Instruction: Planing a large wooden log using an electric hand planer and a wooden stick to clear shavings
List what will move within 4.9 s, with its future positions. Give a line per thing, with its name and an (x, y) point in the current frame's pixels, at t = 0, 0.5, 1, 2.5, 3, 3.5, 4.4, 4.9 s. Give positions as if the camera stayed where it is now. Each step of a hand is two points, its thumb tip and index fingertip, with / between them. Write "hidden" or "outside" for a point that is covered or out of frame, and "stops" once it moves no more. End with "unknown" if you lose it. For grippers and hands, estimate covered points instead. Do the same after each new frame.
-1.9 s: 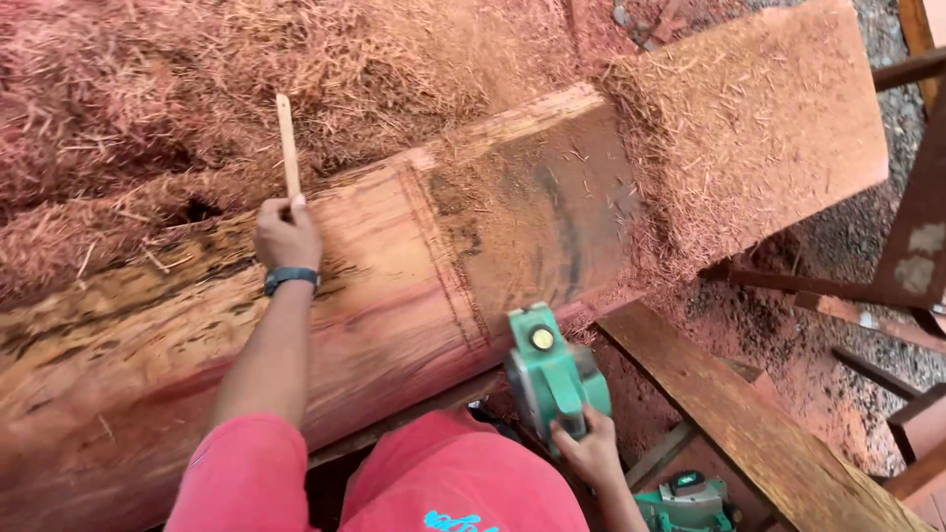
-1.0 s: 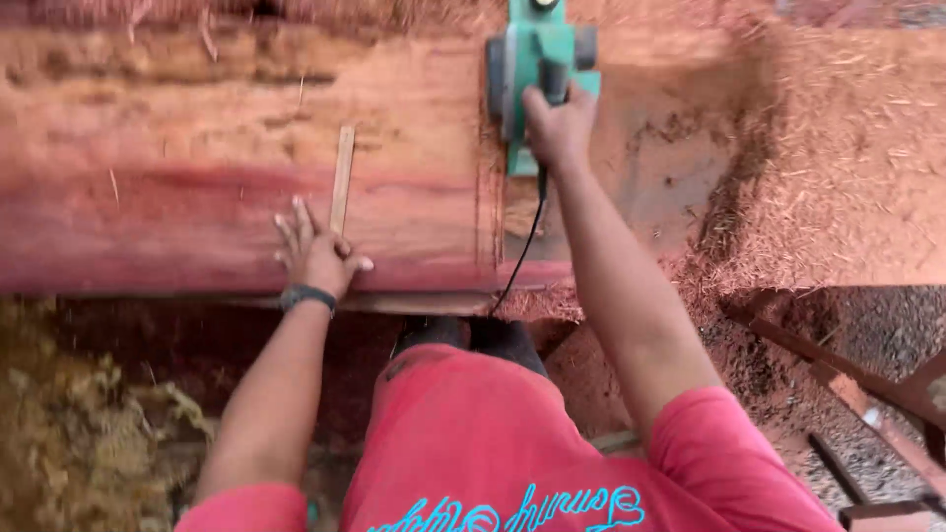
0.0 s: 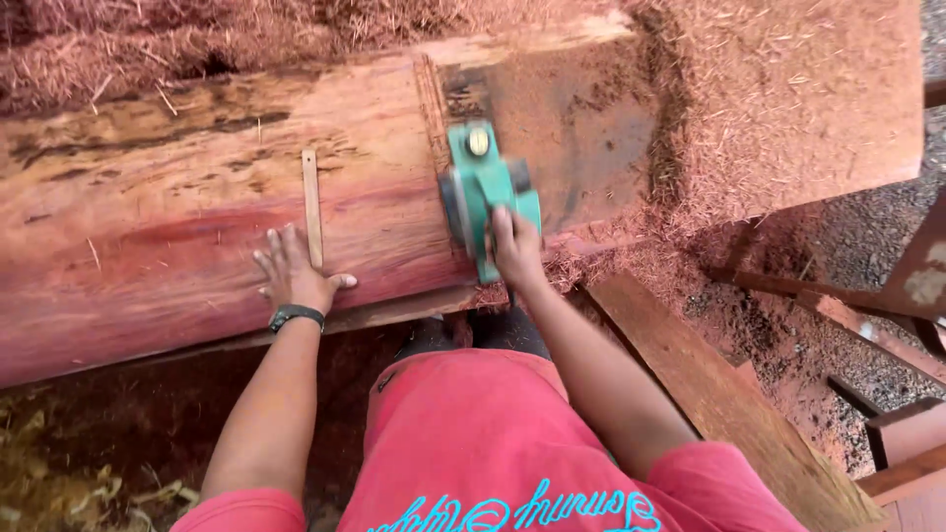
green electric hand planer: (488, 199) (489, 235) (460, 96) (470, 137) (465, 104) (500, 276) (454, 82) (480, 181)
flat wooden stick: (313, 208) (310, 204) (312, 201) (310, 196) (309, 197) (305, 192) stops
left hand: (349, 278)/(288, 229) (350, 282)/(301, 215) (349, 285)/(305, 213) (345, 280)/(301, 205) (348, 284)/(300, 207) (306, 253)/(299, 198) (337, 277)/(302, 204) (345, 283)/(300, 203)
right hand: (498, 208)/(485, 234) (506, 251)/(490, 270) (470, 86)/(457, 122) (488, 128)/(469, 166) (469, 88)/(459, 129) (518, 291)/(497, 314) (466, 59)/(453, 104) (494, 178)/(480, 211)

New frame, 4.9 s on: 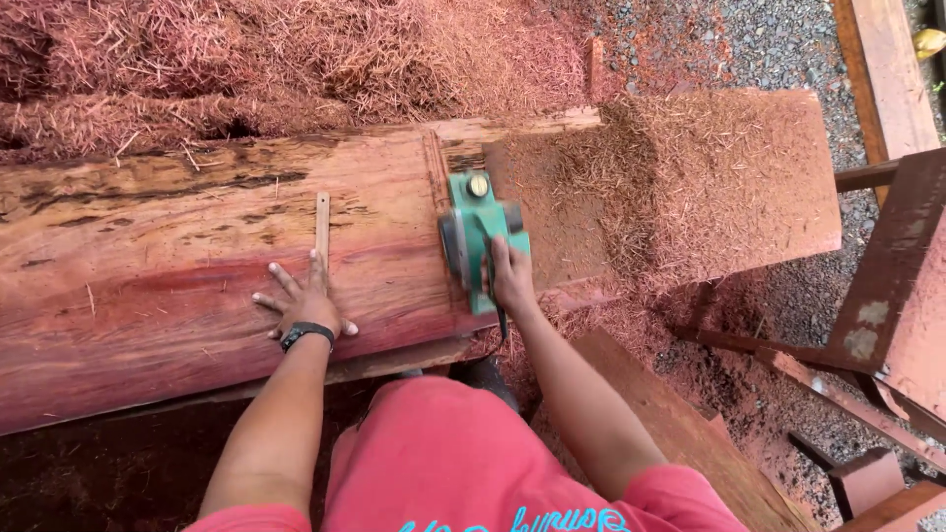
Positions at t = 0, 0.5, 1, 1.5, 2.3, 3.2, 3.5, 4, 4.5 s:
green electric hand planer: (483, 239) (493, 307) (472, 196) (463, 142) (492, 308) (464, 139) (470, 168) (500, 330) (486, 257)
left hand: (349, 332)/(311, 254) (330, 313)/(312, 250) (318, 307)/(314, 251) (351, 332)/(313, 255) (319, 302)/(313, 246) (344, 326)/(313, 251) (348, 326)/(313, 251) (335, 313)/(313, 246) (351, 328)/(312, 249)
right hand: (497, 237)/(482, 266) (515, 318)/(493, 341) (490, 189)/(472, 223) (478, 128)/(464, 163) (513, 317)/(491, 340) (474, 117)/(458, 155) (481, 154)/(466, 189) (516, 342)/(497, 366) (505, 261)/(485, 288)

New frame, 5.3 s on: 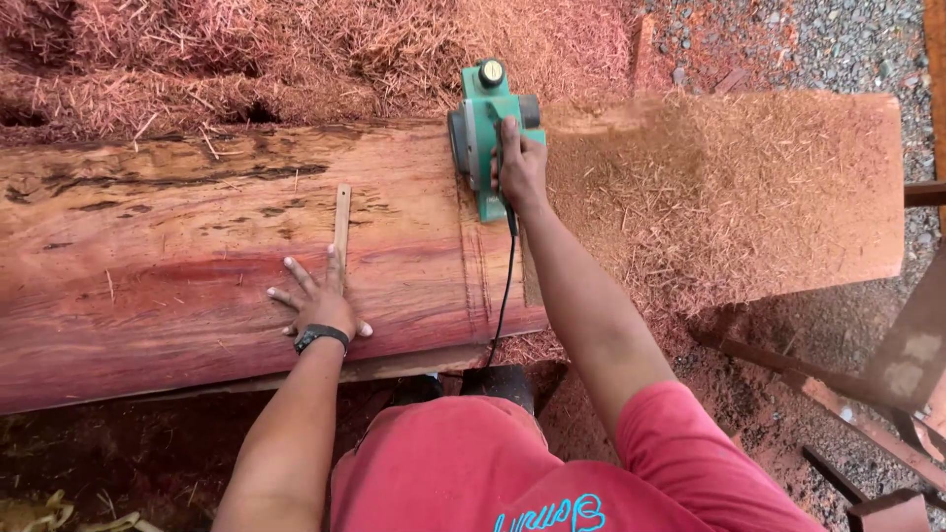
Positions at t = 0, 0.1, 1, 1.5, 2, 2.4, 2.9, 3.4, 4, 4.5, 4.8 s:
green electric hand planer: (494, 136) (494, 136) (511, 313) (505, 221) (496, 147) (507, 245) (514, 328) (506, 249) (490, 131) (508, 273) (514, 345)
left hand: (349, 318)/(330, 245) (350, 322)/(331, 245) (336, 305)/(334, 244) (330, 303)/(334, 244) (363, 328)/(329, 247) (360, 311)/(334, 244) (335, 296)/(332, 244) (339, 290)/(333, 241) (351, 314)/(332, 241) (369, 328)/(333, 244) (363, 306)/(333, 243)
right hand: (511, 116)/(492, 154) (511, 120)/(491, 157) (525, 326)/(504, 347) (511, 218)/(495, 248) (499, 126)/(489, 166) (514, 237)/(500, 267) (528, 340)/(510, 361) (522, 251)/(503, 277) (502, 114)/(491, 153) (525, 275)/(506, 303) (535, 365)/(513, 382)

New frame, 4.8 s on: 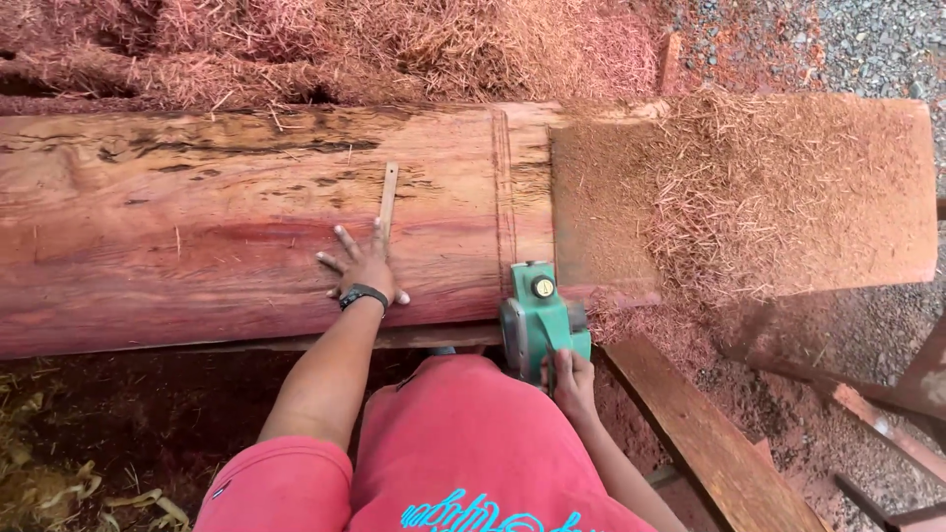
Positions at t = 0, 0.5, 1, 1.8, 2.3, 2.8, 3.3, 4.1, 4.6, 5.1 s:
green electric hand planer: (542, 325) (531, 250) (526, 145) (539, 286) (534, 284) (523, 178) (520, 115) (536, 314) (522, 212) (522, 124)
left hand: (400, 280)/(377, 219) (376, 269)/(376, 218) (387, 278)/(378, 218) (406, 307)/(377, 221) (384, 279)/(376, 218) (369, 264)/(376, 215) (373, 273)/(375, 219) (394, 286)/(374, 215) (370, 263)/(375, 211) (373, 270)/(378, 216)
right hand: (563, 344)/(540, 362) (552, 255)/(531, 279) (549, 129)/(527, 163) (566, 294)/(539, 317) (559, 294)/(534, 315) (545, 173)/(520, 203) (537, 96)/(517, 133) (555, 331)/(531, 351) (541, 209)/(521, 238) (536, 103)/(519, 142)

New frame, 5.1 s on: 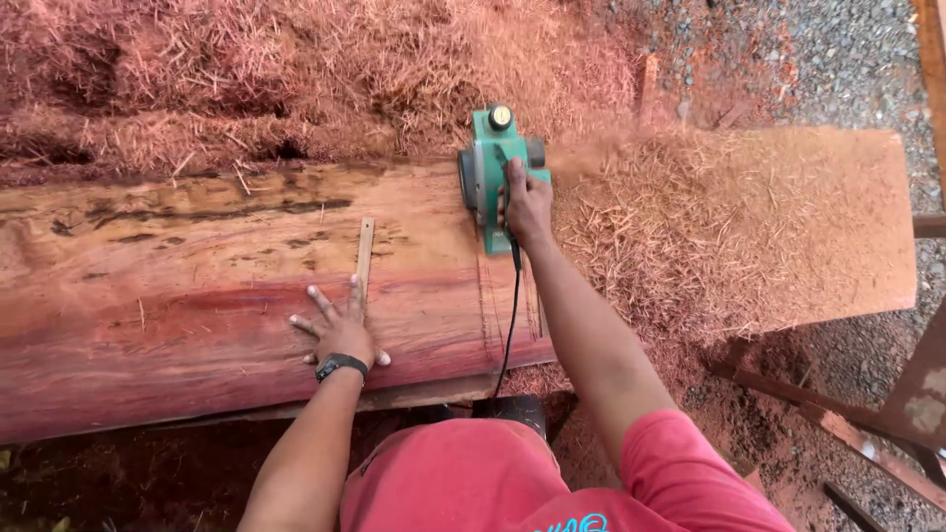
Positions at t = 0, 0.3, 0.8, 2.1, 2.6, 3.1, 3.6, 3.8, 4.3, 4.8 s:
green electric hand planer: (501, 174) (505, 187) (526, 379) (505, 162) (509, 277) (535, 367) (629, 442) (677, 481) (714, 473) (669, 427)
flat wooden stick: (364, 267) (363, 264) (363, 267) (365, 263) (363, 268) (365, 273) (562, 336) (640, 361) (596, 91) (461, 179)
left hand: (351, 330)/(354, 273) (383, 357)/(353, 274) (378, 349)/(352, 275) (379, 353)/(354, 275) (383, 351)/(352, 273) (372, 318)/(361, 323) (481, 329)/(495, 322) (592, 347)/(596, 343) (574, 127)/(575, 133) (455, 226)/(451, 234)
right hand: (515, 154)/(499, 191) (522, 176)/(501, 209) (540, 397)/(518, 419) (513, 147)/(499, 181) (489, 292)/(499, 291) (522, 392)/(531, 398) (628, 456)/(636, 472) (678, 494)/(677, 527) (707, 492)/(707, 517) (660, 448)/(669, 470)

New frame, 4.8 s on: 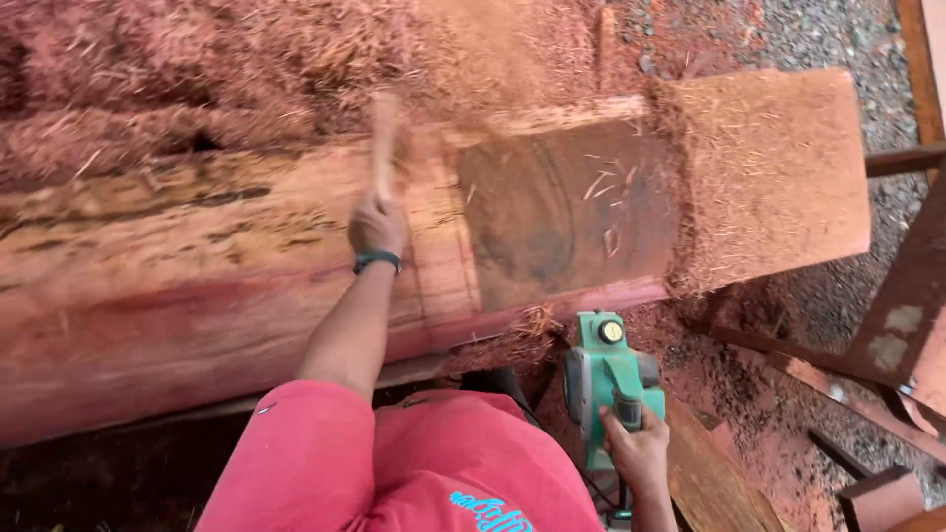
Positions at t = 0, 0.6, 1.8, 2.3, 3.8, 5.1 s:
green electric hand planer: (612, 387) (475, 355) (413, 137) (428, 209) (415, 143) (453, 289)
flat wooden stick: (384, 151) (299, 228) (305, 231) (302, 221) stops
left hand: (383, 201)/(383, 210) (306, 275)/(304, 285) (312, 274)/(309, 288) (310, 269)/(311, 285) (307, 272)/(308, 290) (312, 271)/(311, 283)
right hand: (603, 408)/(612, 429) (474, 395)/(482, 401) (411, 155)/(419, 170) (429, 237)/(437, 242) (411, 159)/(419, 167) (453, 326)/(460, 334)

